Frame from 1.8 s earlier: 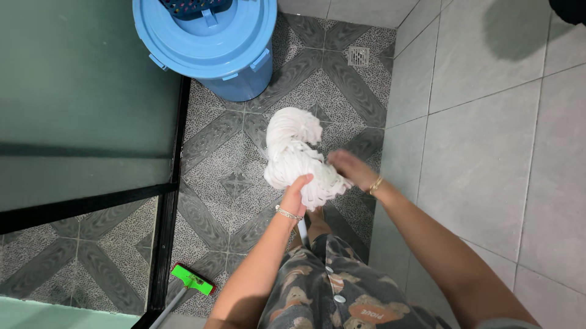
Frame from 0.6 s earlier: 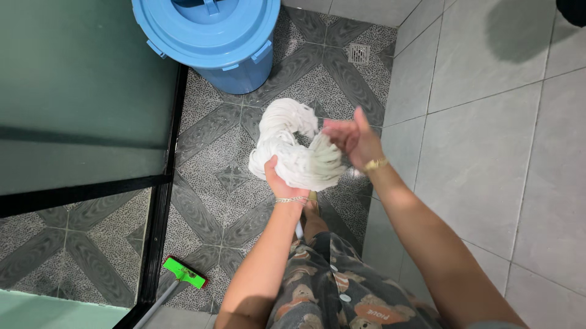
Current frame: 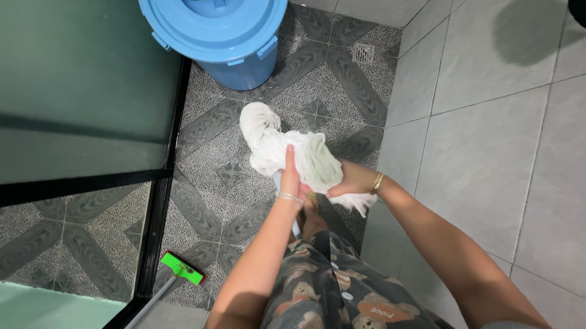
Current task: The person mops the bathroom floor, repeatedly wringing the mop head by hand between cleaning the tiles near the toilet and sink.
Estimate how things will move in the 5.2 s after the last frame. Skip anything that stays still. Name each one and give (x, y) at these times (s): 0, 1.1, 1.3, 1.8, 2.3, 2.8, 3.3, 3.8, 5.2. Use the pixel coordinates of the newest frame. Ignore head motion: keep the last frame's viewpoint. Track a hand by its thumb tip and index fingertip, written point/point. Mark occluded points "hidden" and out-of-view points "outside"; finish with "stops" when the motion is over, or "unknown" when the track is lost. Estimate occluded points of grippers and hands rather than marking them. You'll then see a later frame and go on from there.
white string mop: (277, 154) (288, 145) (288, 144) (277, 139) (278, 141) (280, 136) (290, 135) (300, 137) (287, 133)
left hand: (289, 145)/(313, 145) (323, 166)/(333, 170) (337, 163)/(325, 155) (318, 152)/(321, 148) (314, 165)/(321, 156) (333, 138)/(333, 143) (350, 145)/(355, 135) (364, 157)/(376, 143) (315, 153)/(332, 143)
right hand: (328, 195)/(315, 164) (332, 201)/(320, 195) (339, 187)/(341, 175) (357, 168)/(345, 155) (320, 195)/(314, 186) (342, 167)/(339, 150) (380, 130)/(354, 137) (365, 174)/(356, 173) (301, 175)/(291, 171)

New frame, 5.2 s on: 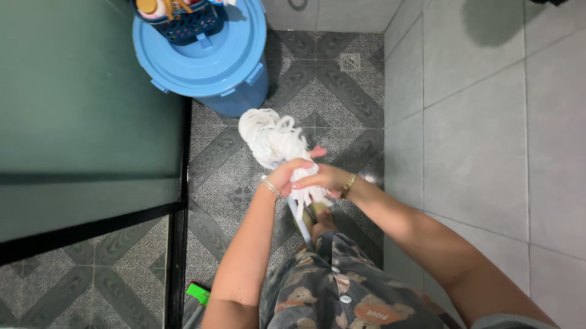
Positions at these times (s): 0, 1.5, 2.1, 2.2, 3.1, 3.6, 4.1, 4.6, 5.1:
white string mop: (279, 148) (293, 164) (287, 160) (301, 162) (289, 163) (306, 171) (304, 172) (284, 170) (283, 178)
left hand: (307, 163)/(324, 151) (359, 135)/(353, 121) (354, 141)/(347, 123) (343, 146)/(341, 120) (358, 152)/(354, 128) (345, 169)/(357, 112) (324, 155)/(321, 135) (299, 150)/(287, 126) (315, 170)/(311, 159)
right hand: (298, 185)/(288, 183) (374, 109)/(372, 89) (404, 80)/(384, 108) (381, 83)/(377, 120) (400, 38)/(355, 65) (361, 172)/(362, 169) (351, 142)/(345, 125) (317, 139)/(316, 123) (334, 165)/(322, 140)

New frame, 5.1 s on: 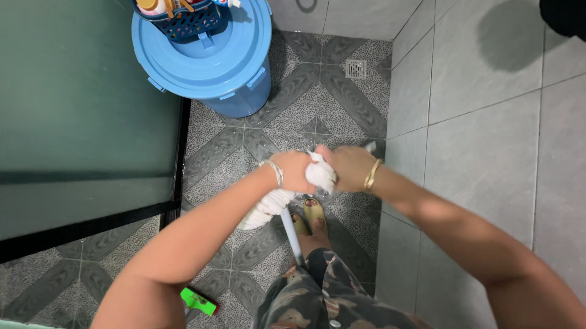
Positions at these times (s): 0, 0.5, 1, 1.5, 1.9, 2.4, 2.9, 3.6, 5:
white string mop: (278, 197) (269, 183) (268, 171) (265, 175) (267, 177) (267, 167) (268, 159) (253, 158) (250, 151)
left hand: (312, 192)/(309, 179) (317, 204)/(323, 177) (319, 207)/(313, 190) (318, 182)/(312, 147) (311, 199)/(312, 178) (319, 217)/(317, 198) (308, 185)/(303, 169) (291, 176)/(287, 159) (283, 179)/(282, 166)
right hand: (332, 186)/(322, 159) (340, 208)/(327, 211) (336, 194)/(341, 181) (320, 194)/(318, 166) (325, 181)/(323, 210) (324, 215)/(322, 208) (312, 181)/(313, 169) (304, 171)/(294, 149) (296, 176)/(295, 188)

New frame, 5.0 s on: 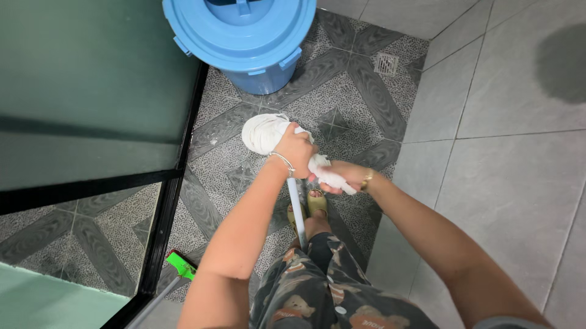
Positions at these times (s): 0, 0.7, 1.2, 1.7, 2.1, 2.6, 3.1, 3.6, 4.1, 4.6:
white string mop: (277, 137) (279, 163) (282, 158) (284, 156) (278, 157) (287, 158) (286, 159) (294, 157) (313, 187) (331, 191)
left hand: (308, 172)/(309, 158) (273, 124)/(263, 114) (256, 151)/(241, 129) (255, 130)/(262, 116) (250, 137)/(249, 119) (296, 184)/(279, 142) (287, 151)/(272, 151) (254, 150)/(264, 136) (292, 172)/(309, 167) (304, 183)/(316, 182)
right hand: (320, 171)/(315, 182) (302, 147)/(289, 139) (337, 137)/(332, 125) (365, 130)/(368, 117) (303, 139)/(296, 137) (286, 153)/(288, 139) (312, 198)/(312, 200) (322, 136)/(314, 124) (320, 189)/(326, 164) (355, 171)/(350, 152)

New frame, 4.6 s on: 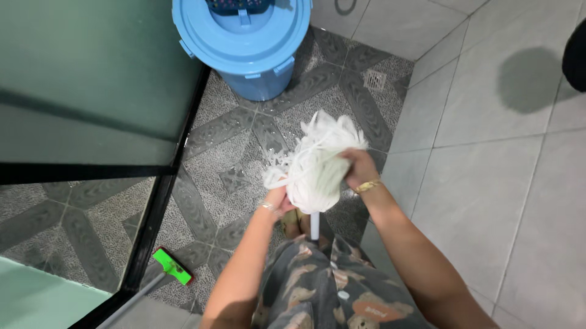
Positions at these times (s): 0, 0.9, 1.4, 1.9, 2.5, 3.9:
white string mop: (313, 181) (277, 167) (290, 181) (276, 182) (269, 170) (279, 177)
left hand: (290, 173)/(301, 175) (349, 155)/(353, 141) (345, 175)/(344, 122) (344, 182)/(350, 171) (339, 184)/(343, 175) (346, 190)/(345, 170)
right hand: (334, 162)/(332, 146) (423, 97)/(397, 85) (364, 167)/(355, 158) (370, 156)/(356, 154) (373, 179)/(371, 131) (351, 191)/(349, 197)

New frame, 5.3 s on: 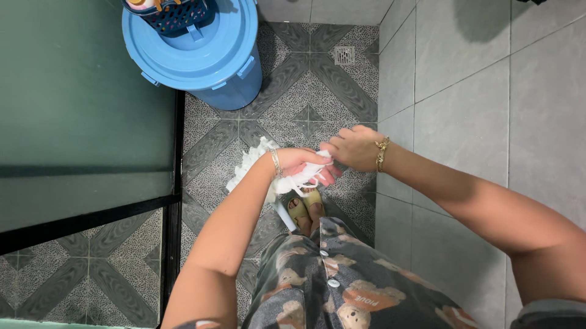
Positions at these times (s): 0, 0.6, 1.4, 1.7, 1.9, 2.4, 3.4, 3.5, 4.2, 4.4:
white string mop: (278, 185) (267, 181) (271, 179) (270, 178) (272, 177) (274, 182) (267, 174) (267, 172) stops
left hand: (326, 162)/(334, 175) (336, 178)/(337, 169) (342, 180)/(337, 172) (333, 179)/(335, 167) (343, 184)/(342, 167) (313, 184)/(306, 170) (328, 175)/(328, 161) (330, 176)/(329, 150) (333, 148)/(334, 147) (330, 144)/(323, 135)
right hand: (339, 154)/(327, 147) (346, 176)/(348, 187) (362, 168)/(340, 134) (346, 181)/(345, 195) (351, 188)/(354, 192) (350, 140)/(347, 133) (334, 180)/(332, 184) (335, 179)/(339, 181) (343, 132)/(344, 127) (339, 128)/(338, 124)

